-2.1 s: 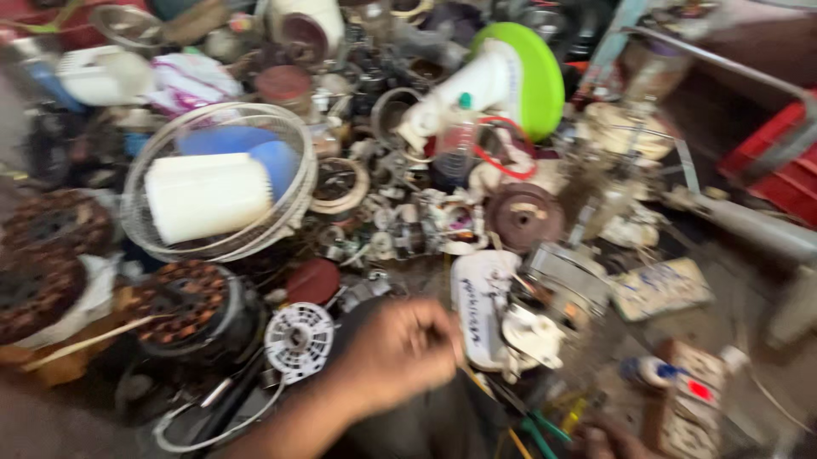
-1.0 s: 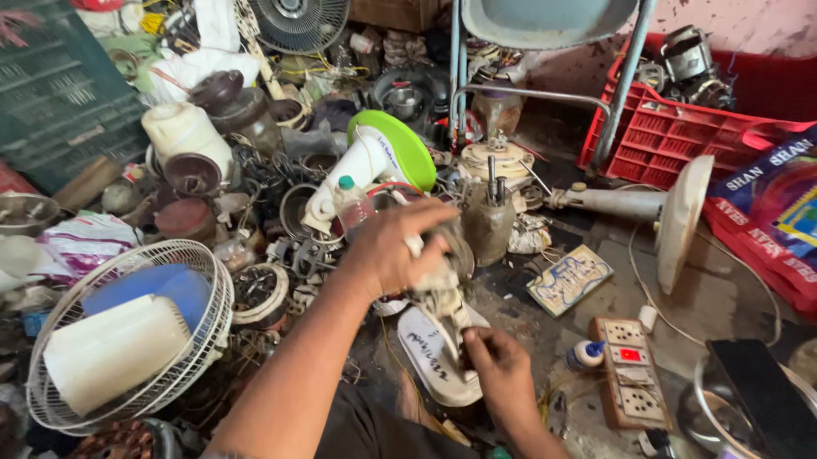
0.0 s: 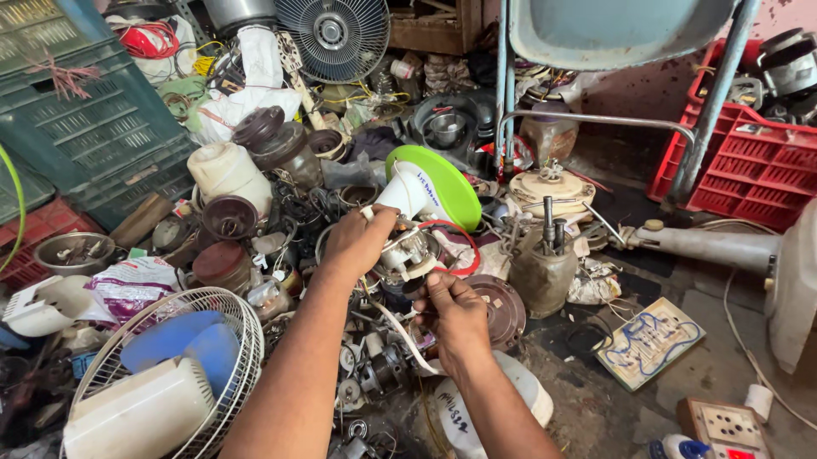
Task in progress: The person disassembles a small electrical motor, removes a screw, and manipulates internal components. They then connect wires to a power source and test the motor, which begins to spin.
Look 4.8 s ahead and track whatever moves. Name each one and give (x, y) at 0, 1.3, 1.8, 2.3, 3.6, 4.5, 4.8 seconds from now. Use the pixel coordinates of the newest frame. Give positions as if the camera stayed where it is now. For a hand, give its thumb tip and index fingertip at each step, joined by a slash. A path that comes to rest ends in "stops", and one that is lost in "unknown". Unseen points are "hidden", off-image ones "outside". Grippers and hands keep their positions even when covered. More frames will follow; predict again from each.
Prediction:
fan motor with white arm and base: (406, 252) (406, 267) (398, 278) (396, 275) (374, 278) stops
left hand: (388, 208)/(384, 222) (412, 302)/(394, 233) (409, 303)/(391, 233) (410, 298)/(395, 231) (394, 295)/(364, 237) (393, 303)/(370, 242) (395, 297)/(371, 240)
right hand: (434, 277)/(427, 280) (436, 303)/(431, 308) (463, 284)/(461, 278) (417, 272)/(411, 275) (434, 270)/(424, 267) (437, 267)/(427, 269) (416, 292)/(411, 290)

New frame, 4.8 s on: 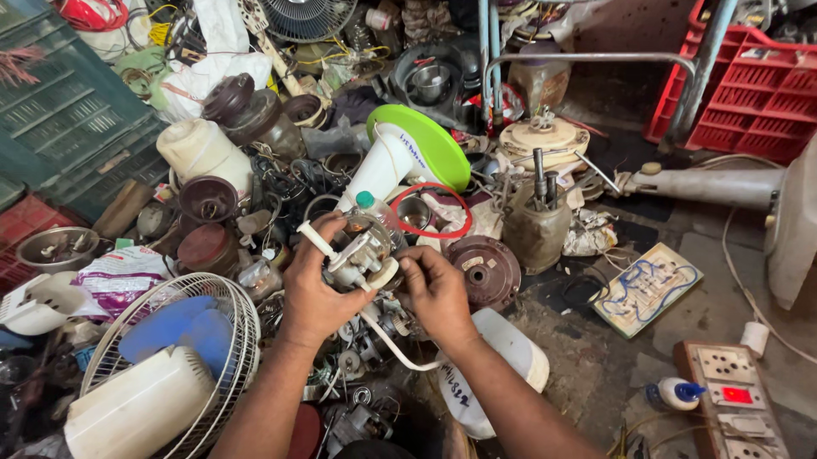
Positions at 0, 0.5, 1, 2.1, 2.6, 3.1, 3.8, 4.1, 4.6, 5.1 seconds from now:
fan motor with white arm and base: (361, 255) (350, 267) (352, 271) (385, 279) (396, 378) outside (423, 433) (417, 432) (417, 432) (422, 426)
left hand: (377, 277)/(342, 218) (372, 286)/(333, 230) (365, 301)/(337, 234) (395, 301)/(357, 231) outside/(319, 445) outside outside/(409, 372) outside/(410, 374) outside/(408, 370) outside/(407, 371)
right hand: (402, 266)/(397, 265) (393, 286)/(387, 281) (383, 304)/(385, 297) (606, 400)/(595, 390) outside unknown

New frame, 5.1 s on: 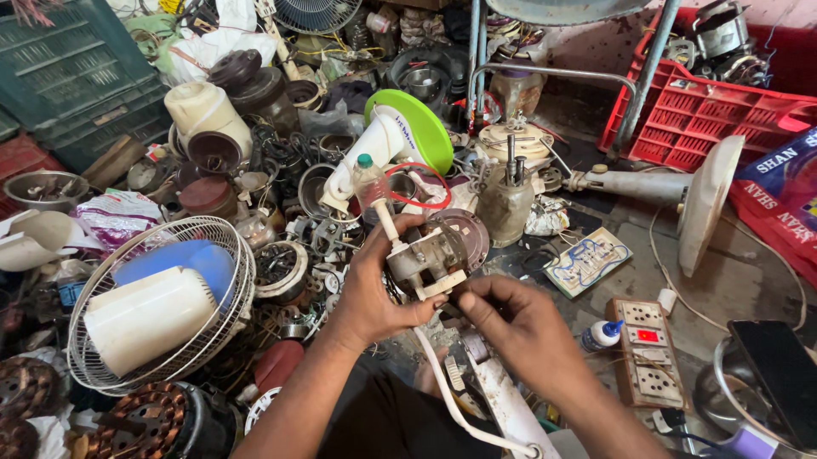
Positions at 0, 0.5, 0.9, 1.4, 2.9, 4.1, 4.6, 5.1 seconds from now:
fan motor with white arm and base: (428, 259) (424, 270) (419, 273) (415, 267) (425, 281) (420, 279) stops
left hand: (439, 298)/(420, 221) (428, 310)/(412, 227) (421, 320)/(410, 234) (423, 314)/(408, 228) (440, 331)/(412, 239) (432, 330)/(411, 237) (440, 321)/(413, 232) (437, 325)/(410, 237)
right hand: (461, 306)/(456, 301) (459, 320)/(463, 315) (449, 325)/(456, 319) (446, 317)/(452, 306) (525, 301)/(518, 282) (442, 332)/(462, 323) (446, 329)/(458, 324) (446, 330)/(452, 326)

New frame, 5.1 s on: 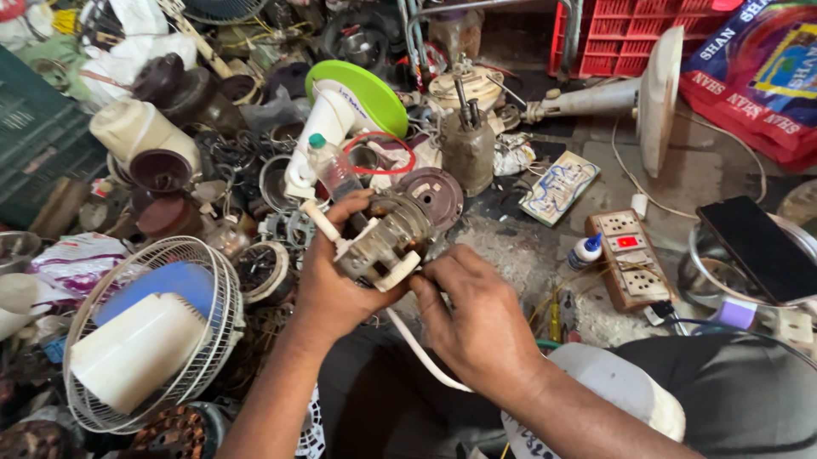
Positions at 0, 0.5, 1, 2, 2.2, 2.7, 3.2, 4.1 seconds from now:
fan motor with white arm and base: (384, 242) (388, 245) (388, 243) (367, 223) (375, 224) (376, 227) (376, 229) (381, 235)
small yellow screwdriver: (554, 317) (554, 317) (554, 317) (568, 272) (569, 268) (458, 278) (454, 296) hidden
left hand: (413, 283)/(365, 205) (415, 283)/(368, 206) (417, 283)/(369, 206) (396, 264)/(358, 193) (399, 263)/(361, 194) (408, 264)/(366, 196) (406, 266)/(364, 197) (417, 275)/(363, 203)
right hand: (419, 285)/(424, 280) (422, 293)/(433, 282) (416, 290)/(423, 281) (538, 308)/(554, 306) (560, 255)/(559, 258) (468, 299)/(460, 266) (457, 314)/(448, 280) (547, 259)/(541, 252)

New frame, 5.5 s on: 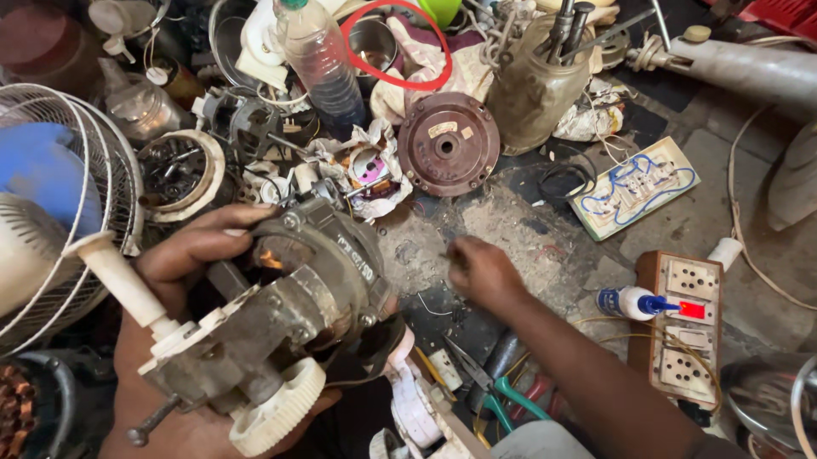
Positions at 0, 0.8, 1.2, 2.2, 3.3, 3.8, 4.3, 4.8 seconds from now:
fan motor with white arm and base: (287, 312) (284, 306) (278, 297) (281, 303) outside outside outside outside
small yellow screwdriver: hidden hidden hidden hidden (299, 160) (328, 189) (377, 229) (387, 225)
left hand: (323, 387)/(234, 240) (326, 388)/(250, 228) (321, 385)/(252, 223) (320, 380)/(251, 217) outside/(102, 383) outside/(67, 380) outside/(98, 386) outside/(117, 423)
right hand: (452, 274)/(450, 259) (442, 300)/(441, 292) (444, 292)/(444, 290) (448, 285)/(447, 277) (261, 218)/(267, 213) (276, 236)/(280, 229) (304, 297)/(298, 268) (292, 297)/(285, 254)

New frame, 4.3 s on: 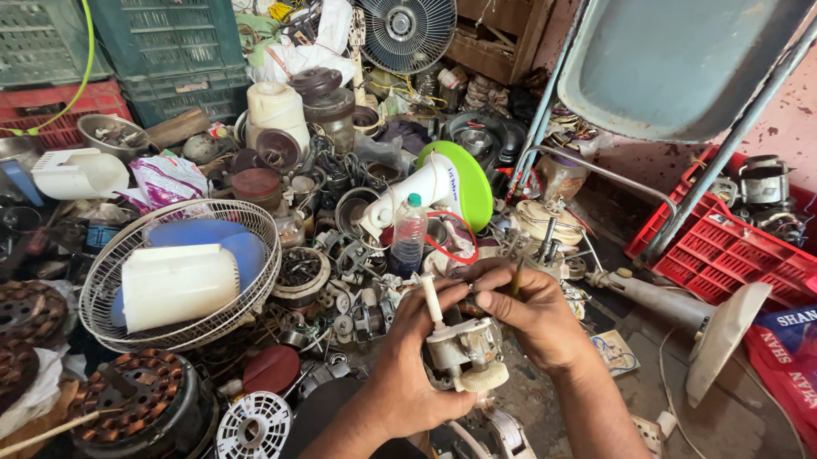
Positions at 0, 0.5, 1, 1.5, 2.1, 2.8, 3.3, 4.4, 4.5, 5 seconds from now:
fan motor with white arm and base: (465, 347) (464, 347) (468, 346) (470, 328) (456, 306) (450, 310) (446, 308) (432, 313) (431, 314) (426, 310)
small yellow screwdriver: (517, 277) (519, 277) (526, 281) (590, 285) (514, 336) (511, 342) (486, 361) (456, 370) (454, 368) (481, 364)
left hand: (479, 391)/(460, 289) (476, 389)/(466, 297) (482, 393)/(469, 288) (480, 373)/(466, 281) (465, 350)/(456, 273) (459, 355)/(450, 275) (454, 354)/(444, 273) (437, 356)/(430, 281) (436, 357)/(430, 282) (442, 352)/(424, 279)
right hand: (485, 298)/(482, 289) (479, 298)/(475, 286) (484, 298)/(479, 284) (526, 289)/(531, 280) (477, 356)/(479, 350) (468, 353)/(476, 349) (467, 353)/(476, 350) (445, 355)/(461, 357) (448, 355)/(462, 356) (485, 399)/(490, 365)

